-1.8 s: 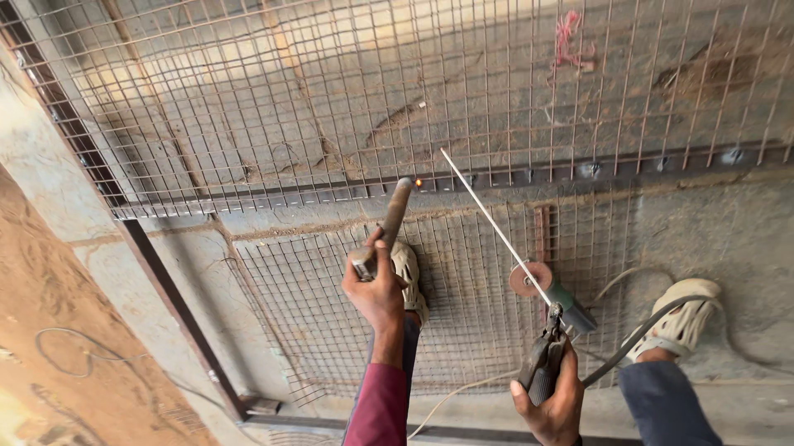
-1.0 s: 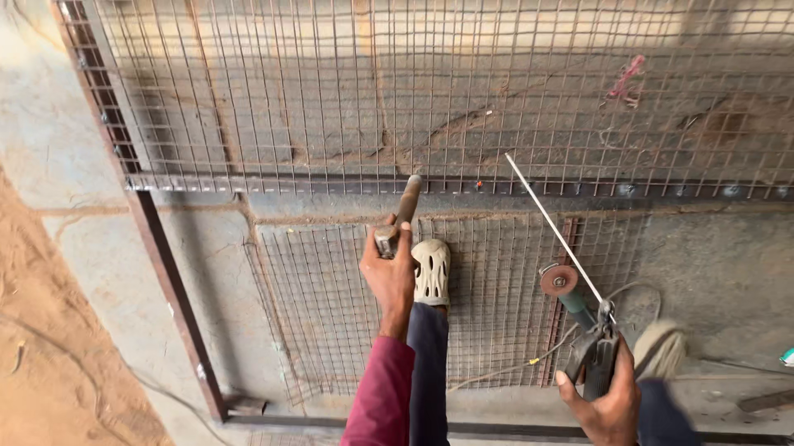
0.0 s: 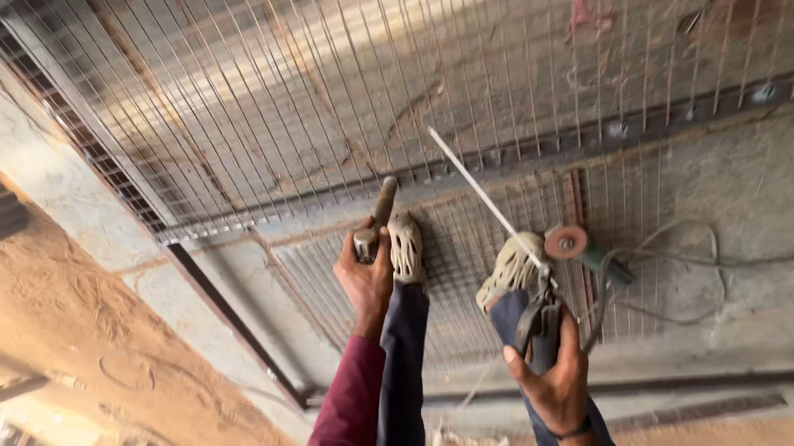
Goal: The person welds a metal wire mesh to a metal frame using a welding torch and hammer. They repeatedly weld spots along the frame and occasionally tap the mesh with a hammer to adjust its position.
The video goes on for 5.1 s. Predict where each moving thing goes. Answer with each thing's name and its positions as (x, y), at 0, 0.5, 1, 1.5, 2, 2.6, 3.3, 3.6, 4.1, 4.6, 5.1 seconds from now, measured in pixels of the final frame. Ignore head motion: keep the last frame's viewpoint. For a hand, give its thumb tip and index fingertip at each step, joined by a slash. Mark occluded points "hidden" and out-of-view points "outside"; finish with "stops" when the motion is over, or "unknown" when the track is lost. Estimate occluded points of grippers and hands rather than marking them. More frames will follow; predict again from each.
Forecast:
hammer with steel head: (377, 221) (373, 218) (371, 221) (365, 223) (362, 228) stops
black welding electrode holder with rod: (543, 317) (538, 322) (528, 320) (512, 316) (519, 315) (520, 312) (517, 308) (518, 305) (520, 308) (517, 305) (523, 310)
left hand: (382, 227)/(368, 218) (382, 231)/(368, 221) (375, 231)/(366, 221) (365, 231)/(360, 225) (357, 236)/(354, 230) (356, 235)/(352, 230) (353, 234)/(352, 235) (354, 232)/(351, 228) (349, 232)/(346, 227) stops
right hand: (507, 352)/(551, 303) (507, 353)/(550, 306) (506, 358)/(539, 306) (496, 355)/(523, 299) (504, 352)/(529, 295) (506, 347)/(529, 292) (504, 342)/(524, 286) (506, 338)/(523, 283) (510, 342)/(531, 284) (505, 339)/(525, 285) (508, 341)/(532, 285)

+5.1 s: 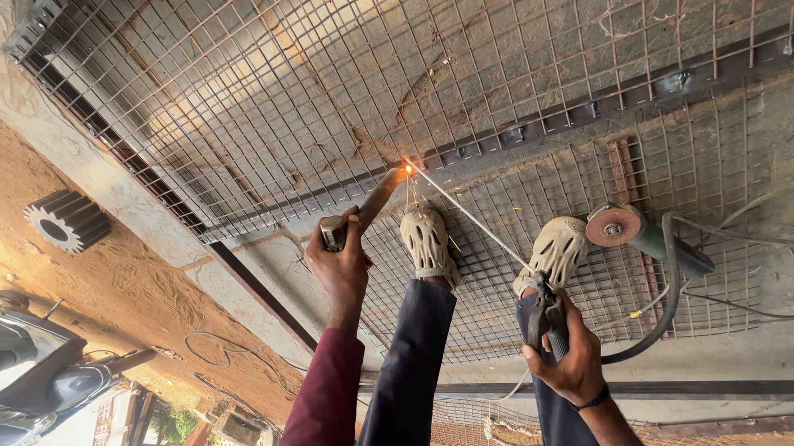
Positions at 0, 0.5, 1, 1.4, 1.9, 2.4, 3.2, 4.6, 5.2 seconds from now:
hammer with steel head: (363, 209) (373, 205) (366, 201) (309, 224) (326, 217) (341, 218) (325, 229) (316, 210) (323, 210)
black welding electrode holder with rod: (546, 312) (555, 298) (518, 325) (516, 344) (516, 338) (504, 330) (503, 321) (510, 318) (513, 312)
left hand: (353, 215)/(355, 211) (372, 211)/(369, 209) (364, 205)/(358, 202) (304, 233)/(303, 225) (324, 222)/(323, 214) (340, 226)/(336, 217) (310, 239)/(314, 230) (298, 214)/(300, 217) (295, 211)/(294, 211)
right hand: (524, 344)/(560, 286) (527, 334)/(568, 279) (480, 350)/(519, 310) (479, 360)/(534, 324) (480, 359)/(530, 318) (481, 361)/(519, 307) (483, 357)/(511, 298) (496, 354)/(516, 295) (495, 346)/(515, 289)

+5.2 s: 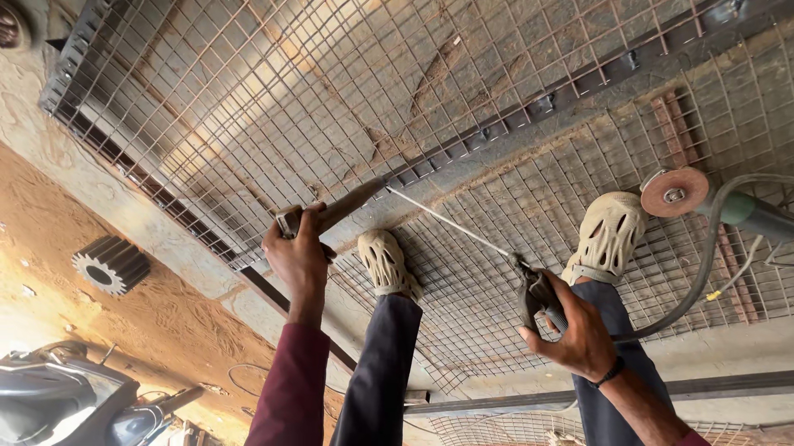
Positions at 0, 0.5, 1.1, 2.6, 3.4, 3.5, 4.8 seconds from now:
black welding electrode holder with rod: (537, 294) (536, 290) (519, 300) (536, 285) (504, 312) (530, 295) (541, 288)
right hand: (522, 330)/(537, 270) (520, 328)/(538, 270) (512, 334)/(524, 276) (520, 325)/(541, 265) (516, 344)/(522, 286) (519, 337)/(531, 276) (529, 330)/(547, 267)

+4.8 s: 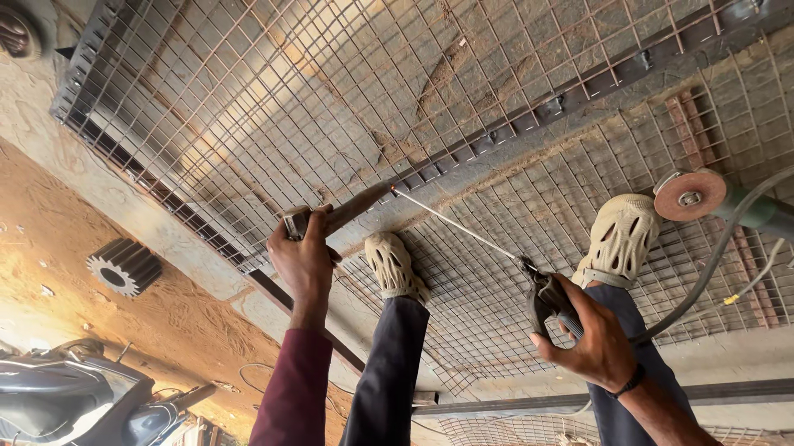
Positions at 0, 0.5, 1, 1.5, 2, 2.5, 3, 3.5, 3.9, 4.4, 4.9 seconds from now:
hammer with steel head: (340, 212) (338, 211) (336, 212) (334, 211) (334, 210) (333, 210) (330, 210) (335, 212) (337, 212) (336, 233) (342, 240)
black welding electrode holder with rod: (548, 295) (550, 292) (548, 289) (552, 289) (548, 283) (553, 282) (540, 280) (587, 289) (599, 280) (592, 319) (523, 330)
left hand: (318, 212)/(322, 215) (317, 210)/(320, 216) (317, 209)/(320, 217) (313, 211)/(316, 216) (313, 211)/(316, 220) (312, 210)/(315, 218) (311, 210)/(315, 214) (313, 211)/(316, 213) (324, 212)/(324, 216) (334, 242)/(332, 233) (348, 256)/(342, 246)
right hand: (535, 337)/(555, 274) (535, 335)/(555, 271) (533, 330)/(554, 269) (540, 329)/(558, 269) (535, 322)/(553, 264) (539, 322)/(556, 265) (531, 320)/(546, 263) (570, 325)/(593, 267) (568, 318)/(602, 270) (539, 340)/(595, 311) (482, 344)/(534, 317)

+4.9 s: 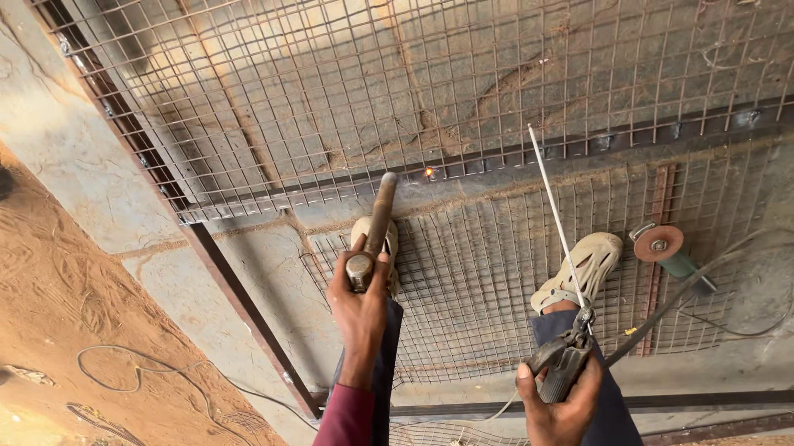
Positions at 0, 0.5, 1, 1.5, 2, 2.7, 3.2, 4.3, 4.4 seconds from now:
hammer with steel head: (373, 234) (327, 246) (336, 242) (343, 236) (344, 230) (334, 242) (342, 241) (335, 237) (336, 236)
black welding electrode holder with rod: (567, 354) (557, 344) (554, 340) (561, 347) (507, 344) (491, 337) (489, 326) (490, 319) (489, 317)
left hand: (383, 256)/(367, 240) (336, 263)/(323, 252) (341, 255)/(332, 251) (343, 244)/(334, 243) (343, 232)/(336, 238) (316, 256)/(319, 257) (322, 252)/(324, 258) (315, 251)/(318, 258) (314, 251)/(318, 258)
right hand: (523, 367)/(575, 341) (520, 368)/(571, 332) (520, 363)/(568, 325) (528, 369)/(572, 325) (483, 375)/(510, 328) (472, 363)/(497, 315) (473, 354)/(497, 309) (473, 346)/(495, 302) (473, 345)/(495, 301)

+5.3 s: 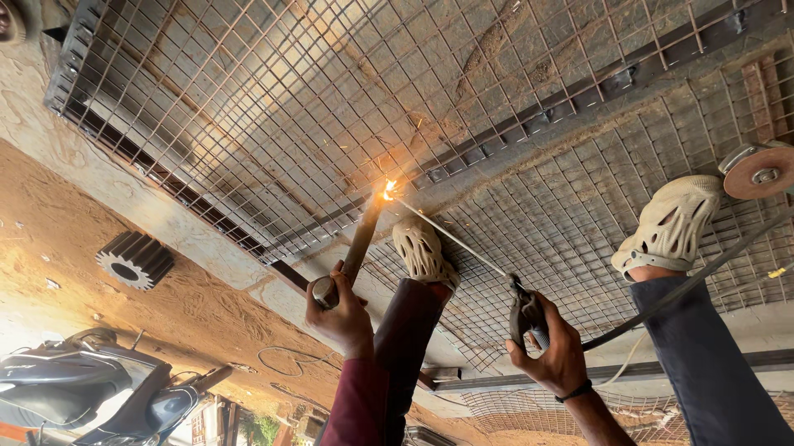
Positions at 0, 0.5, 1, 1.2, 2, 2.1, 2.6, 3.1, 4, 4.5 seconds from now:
black welding electrode holder with rod: (526, 311) (521, 308) (522, 307) (525, 305) (532, 308) (531, 308) (522, 304) (545, 316) (598, 316) (610, 313)
right hand: (507, 340)/(530, 293) (505, 338)/(528, 291) (505, 337)/(528, 290) (508, 335)/(530, 289) (513, 337)/(535, 292) (512, 338)/(535, 292) (507, 335)/(529, 288) (522, 340)/(548, 299) (564, 348)/(595, 313) (571, 347)/(603, 304)

